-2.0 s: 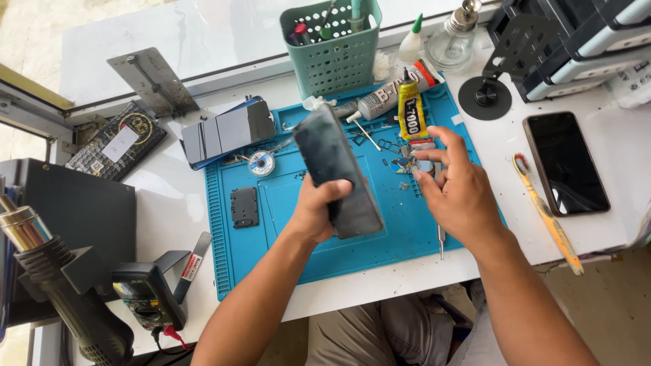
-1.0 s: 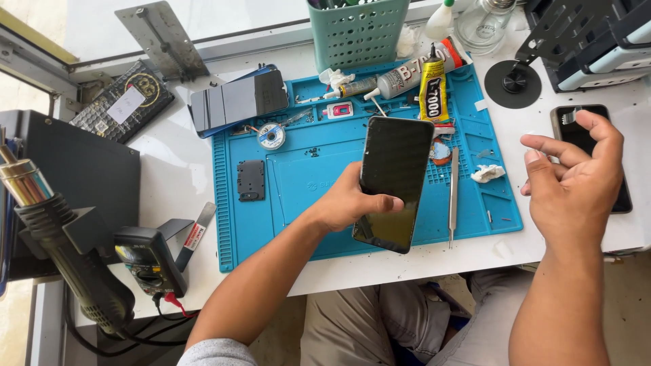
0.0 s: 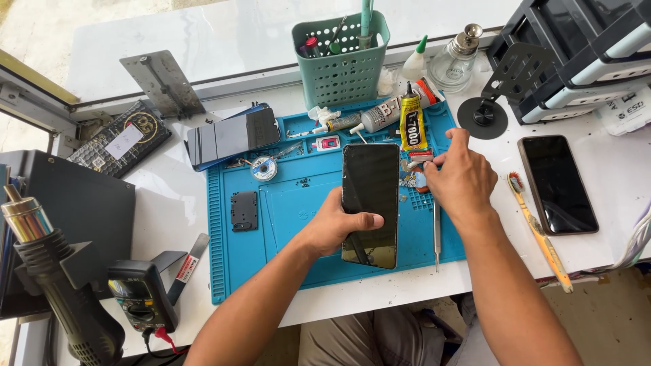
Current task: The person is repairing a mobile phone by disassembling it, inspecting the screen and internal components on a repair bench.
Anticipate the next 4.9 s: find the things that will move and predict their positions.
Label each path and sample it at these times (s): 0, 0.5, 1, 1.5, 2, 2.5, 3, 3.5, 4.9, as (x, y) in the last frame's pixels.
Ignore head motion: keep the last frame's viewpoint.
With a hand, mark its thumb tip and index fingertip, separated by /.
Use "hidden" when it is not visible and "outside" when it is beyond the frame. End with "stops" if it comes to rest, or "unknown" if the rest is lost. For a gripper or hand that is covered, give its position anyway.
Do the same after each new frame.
black smartphone with chipped screen edges: (370, 205) (369, 208) (368, 208) (369, 210) (360, 196) (369, 202) (368, 209) (347, 182) (339, 180)
small metal SIM tray: hidden hidden hidden (439, 151) (430, 199) (417, 203) (406, 205) (406, 210) (463, 181)
left hand: (389, 220)/(388, 197) (387, 225)/(384, 203) (386, 226)/(382, 207) (387, 228)/(383, 209) (375, 205)/(383, 187) (383, 209)/(387, 199) (386, 223)/(390, 200) (357, 191)/(361, 178) (357, 189)/(357, 171)
right hand: (431, 166)/(449, 135) (425, 164)/(446, 139) (436, 168)/(450, 137) (451, 168)/(454, 143) (423, 199)/(426, 172) (412, 207)/(413, 177) (411, 201)/(418, 178) (423, 209)/(446, 191) (390, 240)/(395, 217)

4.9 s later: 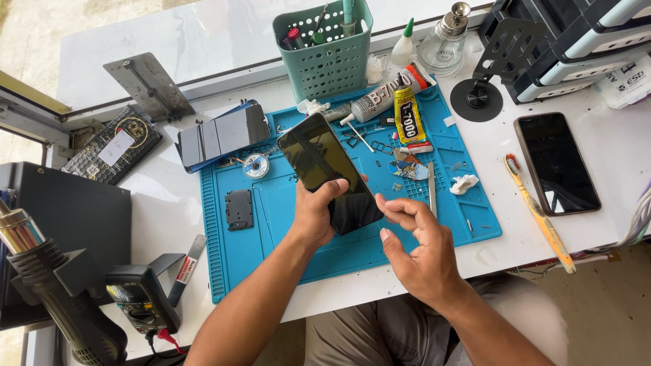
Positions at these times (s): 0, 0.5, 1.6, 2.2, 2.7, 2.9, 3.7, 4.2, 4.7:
black smartphone with chipped screen edges: (330, 174) (333, 175) (349, 185) (351, 184) (351, 184) (353, 186) (351, 188) (354, 194) (355, 199)
left hand: (347, 182)/(348, 163) (353, 183)/(351, 165) (370, 194)/(365, 185) (371, 194)/(363, 194) (374, 195)/(364, 197) (376, 195)/(364, 199) (371, 196)/(368, 192) (369, 211)/(368, 191) (371, 207)/(367, 194)
right hand: (383, 231)/(387, 208) (411, 216)/(407, 198) (413, 209)/(407, 209) (397, 215)/(394, 215) (392, 217)/(393, 213) (391, 213)/(391, 213) (391, 234)/(391, 217) (387, 232)/(389, 233) outside

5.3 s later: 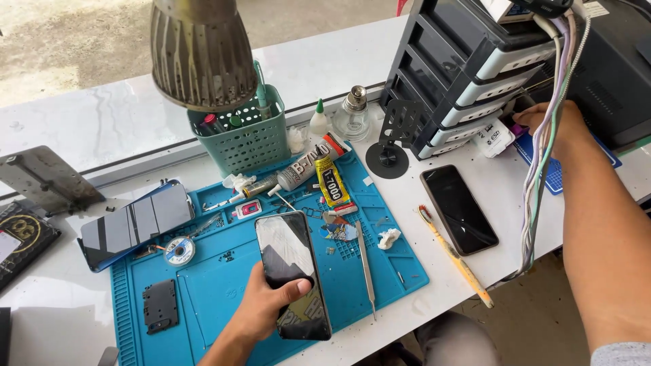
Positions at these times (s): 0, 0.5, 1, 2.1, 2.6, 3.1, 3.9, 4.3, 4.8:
black smartphone with chipped screen edges: (292, 276) (290, 272) (281, 261) (289, 266) (290, 265) (294, 266) (293, 268) (296, 277) (295, 275)
left hand: (305, 280)/(285, 259) (301, 278)/(287, 255) (298, 266)/(295, 252) (304, 267)/(294, 274) (308, 267)/(295, 274) (312, 266)/(297, 277) (308, 268)/(298, 273) (314, 281)/(309, 275) (310, 274)/(314, 257)
right hand: (518, 121)/(517, 119) (531, 142)/(539, 150) (517, 159)/(508, 148) (332, 251)/(325, 249) (328, 252)/(323, 246) (330, 255)/(327, 250) (313, 263)/(313, 246) (319, 270)/(317, 263) (321, 259)/(314, 268)

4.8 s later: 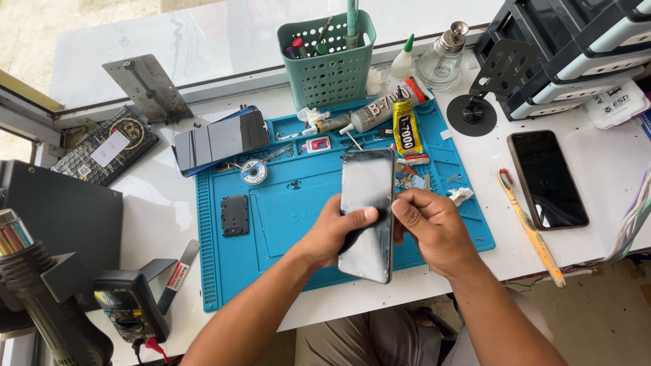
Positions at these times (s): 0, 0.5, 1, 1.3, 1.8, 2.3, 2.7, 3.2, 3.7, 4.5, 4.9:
left hand: (387, 214)/(387, 202) (369, 206)/(364, 174) (374, 217)/(375, 188) (371, 217)/(372, 188) (373, 216)/(374, 186) (382, 212)/(377, 190) (393, 212)/(385, 195) (391, 209)/(377, 200) (392, 209)/(377, 204) (392, 216)/(379, 208) (392, 218)/(376, 209)
right hand: (397, 204)/(387, 211) outside outside outside outside (442, 168)/(437, 155) (427, 176)/(417, 171) (415, 178)/(409, 172) (409, 178)/(408, 174) (409, 175)/(406, 168) (400, 198)/(405, 163)

